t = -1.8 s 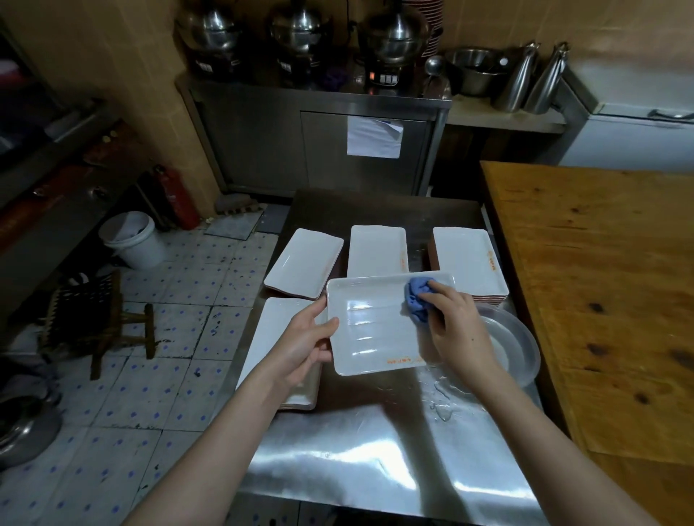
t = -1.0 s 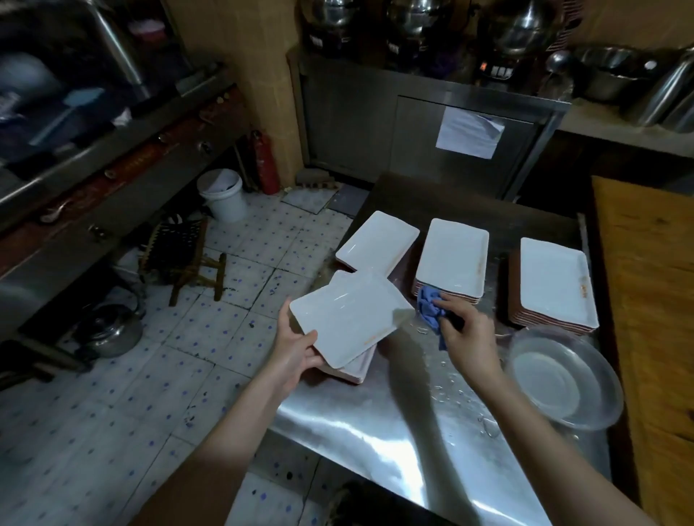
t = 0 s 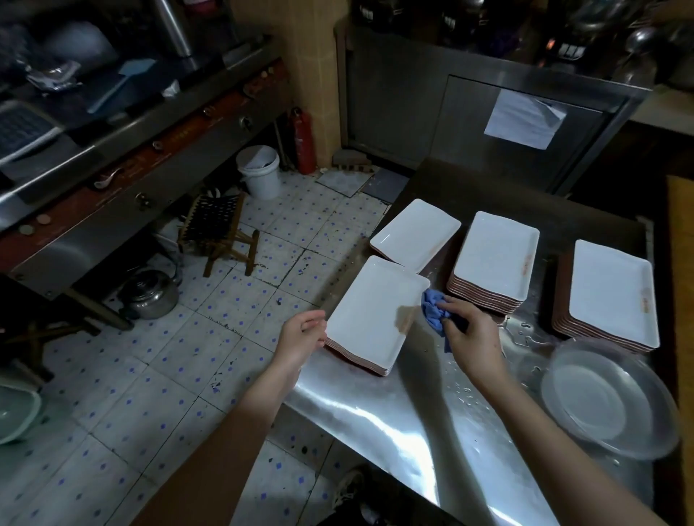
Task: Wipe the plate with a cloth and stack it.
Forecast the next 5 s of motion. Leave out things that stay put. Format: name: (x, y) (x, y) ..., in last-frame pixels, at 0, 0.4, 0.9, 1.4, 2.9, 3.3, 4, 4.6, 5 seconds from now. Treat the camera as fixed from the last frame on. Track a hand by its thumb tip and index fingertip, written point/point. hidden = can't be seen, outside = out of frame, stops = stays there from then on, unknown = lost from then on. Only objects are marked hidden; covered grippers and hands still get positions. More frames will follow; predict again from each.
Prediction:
blue cloth: (436, 311) (449, 294) (459, 255) (455, 242) (518, 265) (579, 321) (578, 339) (529, 305) (570, 315)
white rectangular plate: (415, 234) (415, 234) (415, 234) (416, 230) (440, 236) (492, 296) (537, 343) (548, 345) (530, 332)
left hand: (321, 325)/(322, 314) (347, 291)/(347, 282) (373, 249)/(372, 242) (386, 251)/(371, 246) (394, 238)/(396, 235) (442, 278)/(453, 274) (500, 294)/(508, 288) (508, 296)/(516, 286) (489, 287)/(501, 278)
right hand: (450, 321)/(438, 304) (464, 304)/(453, 288) (472, 264)/(462, 251) (465, 249)/(457, 237) (529, 277)/(522, 261) (589, 337)/(584, 314) (593, 358)/(586, 332) (535, 330)/(535, 306) (579, 331)/(573, 310)

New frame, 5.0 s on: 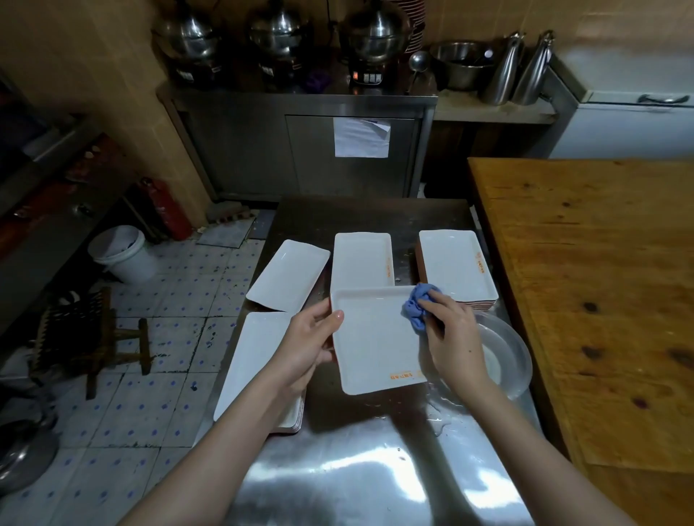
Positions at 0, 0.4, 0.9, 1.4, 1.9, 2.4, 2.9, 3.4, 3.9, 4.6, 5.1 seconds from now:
blue cloth: (419, 306) (368, 317) (393, 319) (407, 324) (360, 342) (434, 333) (358, 358) (443, 347) (368, 364) (359, 359) (357, 339)
white rectangular plate: (388, 338) (395, 339) (393, 338) (391, 330) (400, 325) (391, 330) (402, 333) (401, 341) (410, 344) (392, 344) (319, 361)
left hand: (343, 312)/(352, 298) (339, 311)/(350, 298) (334, 311)/(345, 297) (332, 308)/(344, 297) (335, 308)/(347, 299) (331, 308)/(342, 298) (339, 313)/(349, 307) (342, 317)/(356, 309) (344, 320)/(354, 313) (330, 329)/(341, 324) (258, 361)/(263, 351)
right hand: (429, 317)/(419, 301) (376, 336)/(367, 312) (400, 337)/(391, 311) (413, 355)/(406, 328) (372, 371)/(359, 341) (441, 373)/(437, 342) (372, 381)/(351, 360) (451, 376)/(440, 347) (373, 382)/(368, 370) (363, 380)/(356, 361) (372, 355)/(359, 341)

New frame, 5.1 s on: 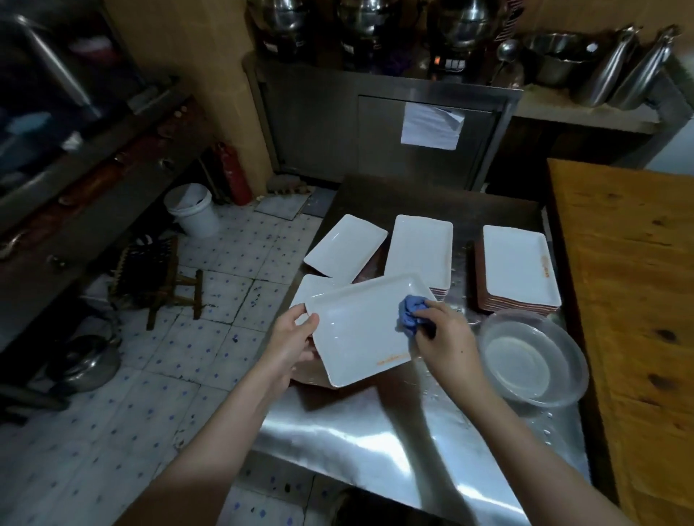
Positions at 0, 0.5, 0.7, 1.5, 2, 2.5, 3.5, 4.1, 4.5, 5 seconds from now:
blue cloth: (412, 313) (392, 314) (388, 321) (383, 305) (386, 268) (381, 253) (405, 255) (437, 273) (495, 309) (535, 342)
white rectangular plate: (371, 328) (314, 321) (314, 328) (315, 321) stops
white rectangular plate: (346, 247) (346, 247) (346, 247) (346, 247) (346, 247) (347, 246) (338, 234) (347, 239) (412, 276) (460, 310)
left hand: (318, 313)/(324, 305) (285, 349)/(272, 335) (287, 354)/(273, 344) (281, 315)/(276, 302) (299, 264)/(299, 255) (317, 262)/(302, 260) (315, 253)/(301, 236) (315, 252)/(301, 235) (369, 277)/(352, 246) (425, 297)/(417, 257)
right hand: (424, 331)/(414, 316) (399, 327)/(392, 312) (395, 335)/(387, 319) (390, 316)/(383, 303) (393, 279)/(387, 266) (386, 262)/(380, 251) (409, 269)/(403, 255) (436, 288)/(434, 274) (494, 324)/(494, 309) (534, 357)/(536, 339)

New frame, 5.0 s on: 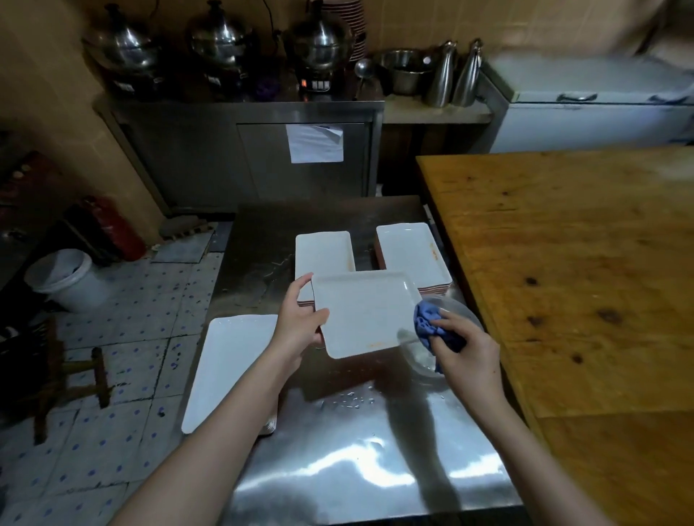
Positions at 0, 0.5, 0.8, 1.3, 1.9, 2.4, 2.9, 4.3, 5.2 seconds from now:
blue cloth: (429, 324) (384, 303) (369, 288) (398, 289) (391, 290) (327, 322) (388, 306) (278, 329) (310, 334)
white rectangular plate: (367, 313) (380, 321) (395, 324) (374, 323) (356, 321) (360, 315) (354, 315) (309, 328) (217, 371)
left hand: (331, 312)/(314, 276) (345, 316)/(331, 275) (350, 322)/(343, 277) (332, 326)/(321, 283) (312, 326)/(298, 284) (306, 316)/(296, 281) (303, 315)/(289, 283) (250, 344)/(233, 314) (190, 412)/(157, 406)
right hand: (433, 337)/(429, 321) (390, 318)/(384, 299) (374, 318)/(368, 294) (402, 307)/(397, 285) (398, 310)/(391, 289) (335, 355)/(321, 326) (391, 338)/(382, 307) (286, 351)/(274, 327) (326, 346)/(310, 332)

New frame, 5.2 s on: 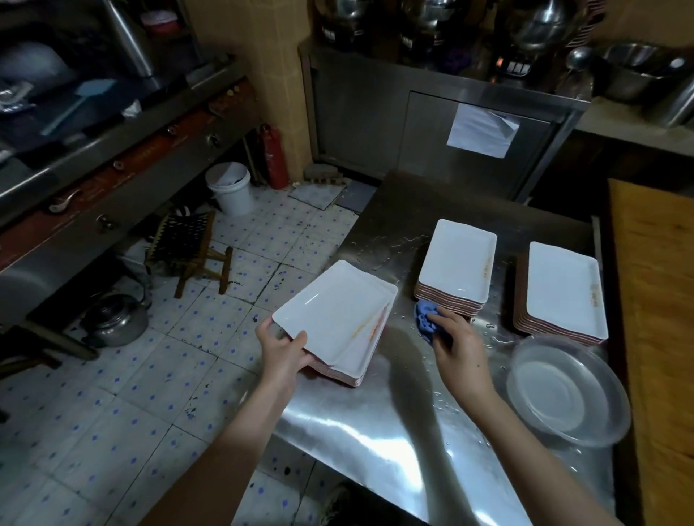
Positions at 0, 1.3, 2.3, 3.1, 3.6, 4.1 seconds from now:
blue cloth: (428, 319) (526, 346) (535, 347) (594, 367) (591, 373) (528, 311)
white rectangular plate: (458, 259) (458, 259) (454, 259) (487, 294) (517, 322) (548, 359)
left hand: (305, 334)/(282, 315) (416, 293)/(415, 284) (427, 296)/(392, 268) (435, 299)/(431, 264) (467, 299)/(477, 259) (492, 317)/(512, 299)
right hand: (440, 338)/(430, 317) (534, 368)/(528, 344) (543, 369)/(538, 345) (597, 388)/(600, 361) (595, 397)/(596, 369) (526, 342)/(534, 307)

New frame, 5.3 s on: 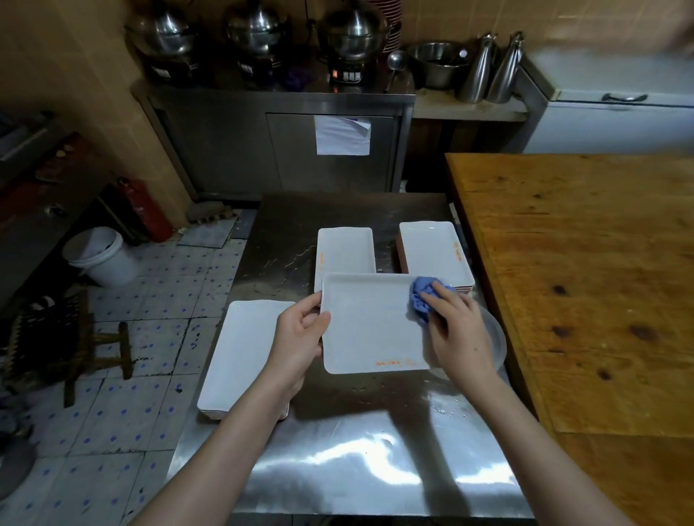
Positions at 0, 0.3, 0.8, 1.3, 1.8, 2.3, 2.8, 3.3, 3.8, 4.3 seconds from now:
blue cloth: (425, 296) (397, 302) (402, 304) (332, 331) (402, 319) (331, 349) (407, 324) (419, 345) (417, 371) (403, 362)
white rectangular plate: (382, 322) (396, 318) (373, 311) (375, 307) (358, 311) (366, 321) (341, 328) (337, 356) (342, 372) (347, 377)
left hand: (330, 312)/(336, 289) (333, 308)/(336, 286) (312, 310)/(315, 288) (310, 309)/(312, 289) (298, 309)/(297, 288) (307, 322)/(303, 303) (290, 338)/(272, 305) (306, 382)/(277, 349) (321, 405)/(298, 394) (317, 393)/(303, 378)
right hand: (429, 318)/(424, 291) (400, 326)/(394, 298) (408, 331)/(403, 304) (340, 351)/(327, 329) (413, 341)/(403, 321) (340, 368)/(325, 349) (423, 342)/(409, 325) (435, 362)/(419, 343) (433, 391)/(417, 369) (421, 377)/(405, 358)

